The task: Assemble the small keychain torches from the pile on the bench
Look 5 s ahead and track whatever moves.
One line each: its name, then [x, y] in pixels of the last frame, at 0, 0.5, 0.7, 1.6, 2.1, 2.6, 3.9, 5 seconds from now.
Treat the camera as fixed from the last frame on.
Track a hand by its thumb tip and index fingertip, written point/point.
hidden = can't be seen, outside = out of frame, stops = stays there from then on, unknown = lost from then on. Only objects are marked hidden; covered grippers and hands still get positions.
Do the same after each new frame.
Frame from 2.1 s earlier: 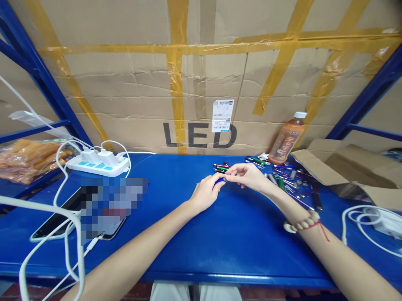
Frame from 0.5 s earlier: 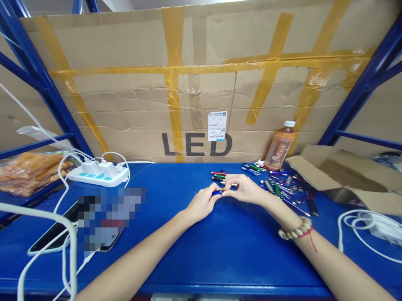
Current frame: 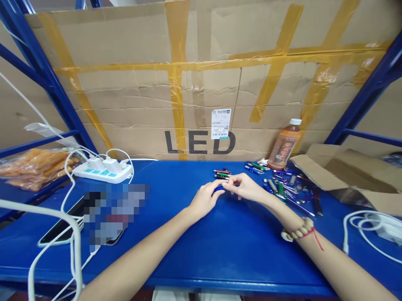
left hand: [223, 190]/[227, 186] [222, 187]/[226, 184] [220, 185]/[224, 181] [222, 189]/[228, 187] [220, 190]/[226, 193] [222, 188]/[227, 186] [221, 186]/[223, 176] [219, 186]/[224, 181]
right hand: [220, 186]/[230, 192] [222, 183]/[228, 185] [223, 183]/[221, 181] [225, 188]/[228, 189] [223, 189]/[226, 192] [221, 188]/[228, 191] [222, 183]/[223, 183] [222, 182]/[222, 181]

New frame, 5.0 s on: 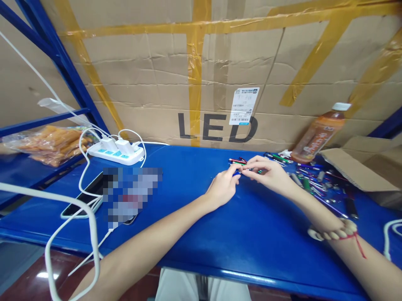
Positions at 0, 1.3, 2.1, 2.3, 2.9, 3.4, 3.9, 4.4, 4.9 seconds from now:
left hand: [238, 176]/[244, 171] [239, 181]/[245, 175] [238, 176]/[241, 169] [238, 175]/[243, 171] [238, 173]/[243, 173] [241, 178]/[244, 182] [240, 178]/[244, 178] [240, 176]/[244, 173] [241, 177]/[246, 173]
right hand: [244, 172]/[241, 171] [241, 178]/[245, 180] [240, 171]/[242, 176] [241, 171]/[241, 176] [245, 173]/[243, 170] [248, 177]/[250, 179] stops

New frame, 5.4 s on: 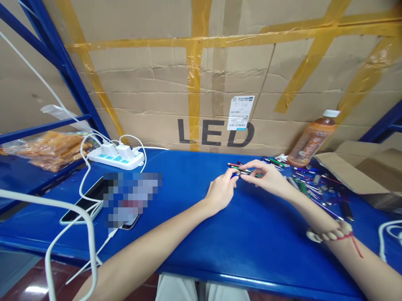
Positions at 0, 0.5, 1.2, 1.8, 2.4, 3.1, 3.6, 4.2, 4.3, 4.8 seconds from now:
small silver torch end cap: [240, 174] [262, 221] hidden hidden [245, 184] [241, 188] stops
right hand: [242, 176]/[240, 171] [241, 178]/[236, 172] [262, 226]/[248, 214] [249, 207]/[245, 200] [246, 186]/[244, 185] [241, 192]/[242, 190] stops

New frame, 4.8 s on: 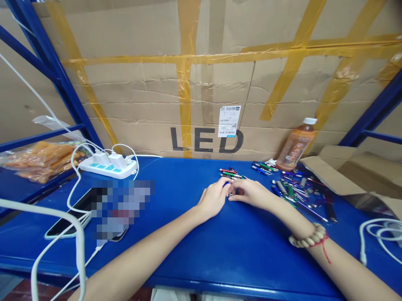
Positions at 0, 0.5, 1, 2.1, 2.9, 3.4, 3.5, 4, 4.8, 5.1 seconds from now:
small silver torch end cap: [231, 194] [231, 181] [232, 181] [231, 181] [232, 187] [231, 188] [231, 187] [234, 185] stops
left hand: [229, 184]/[234, 184] [226, 182]/[228, 180] [230, 185]/[231, 183] [229, 186]/[233, 183] [229, 190]/[233, 189] [228, 189]/[230, 189] [229, 188]/[230, 189] [232, 189]/[233, 187] stops
right hand: [230, 198]/[231, 196] [232, 184]/[231, 183] [234, 178]/[232, 179] [230, 181]/[233, 178] [232, 189]/[235, 190] [230, 189]/[236, 191] [230, 188]/[236, 190] [236, 186]/[235, 187] [235, 188]/[240, 190] [233, 187]/[239, 188]

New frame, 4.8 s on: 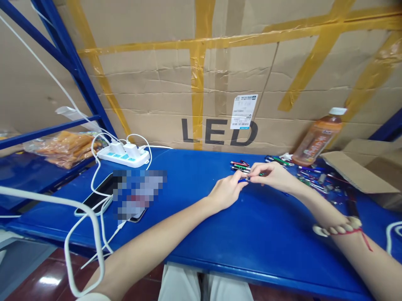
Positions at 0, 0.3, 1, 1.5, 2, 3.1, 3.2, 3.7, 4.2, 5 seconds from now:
left hand: [246, 183]/[247, 180] [245, 182]/[247, 178] [244, 181]/[245, 176] [240, 177]/[242, 175] [241, 179]/[245, 177] [241, 178]/[241, 175] [241, 178]/[241, 175] [241, 177]/[245, 173] [242, 177]/[243, 176] [243, 184]/[245, 185]
right hand: [249, 180]/[253, 181] [246, 178]/[252, 180] [244, 177]/[248, 178] [243, 177]/[244, 180] [243, 178]/[247, 181] [242, 177]/[245, 182] [242, 177]/[245, 182] [244, 177]/[245, 179] [247, 175]/[246, 177] [245, 185]/[252, 187]

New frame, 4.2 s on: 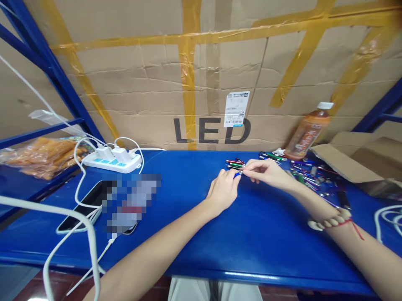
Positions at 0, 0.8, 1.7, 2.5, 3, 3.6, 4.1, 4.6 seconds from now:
small silver torch end cap: [241, 172] [244, 182] hidden [241, 173] [243, 179] [242, 175] stops
left hand: [239, 176]/[240, 175] [240, 183]/[242, 184] [241, 178]/[247, 172] [239, 175]/[244, 173] [239, 182]/[241, 180] [237, 179]/[238, 182] [238, 178]/[239, 180] [235, 175]/[241, 170]
right hand: [244, 174]/[243, 177] [243, 184]/[250, 186] [240, 172]/[250, 181] [244, 174]/[242, 172] [244, 180]/[248, 183] [241, 177]/[251, 181] [240, 174]/[246, 179] [239, 171]/[242, 177]

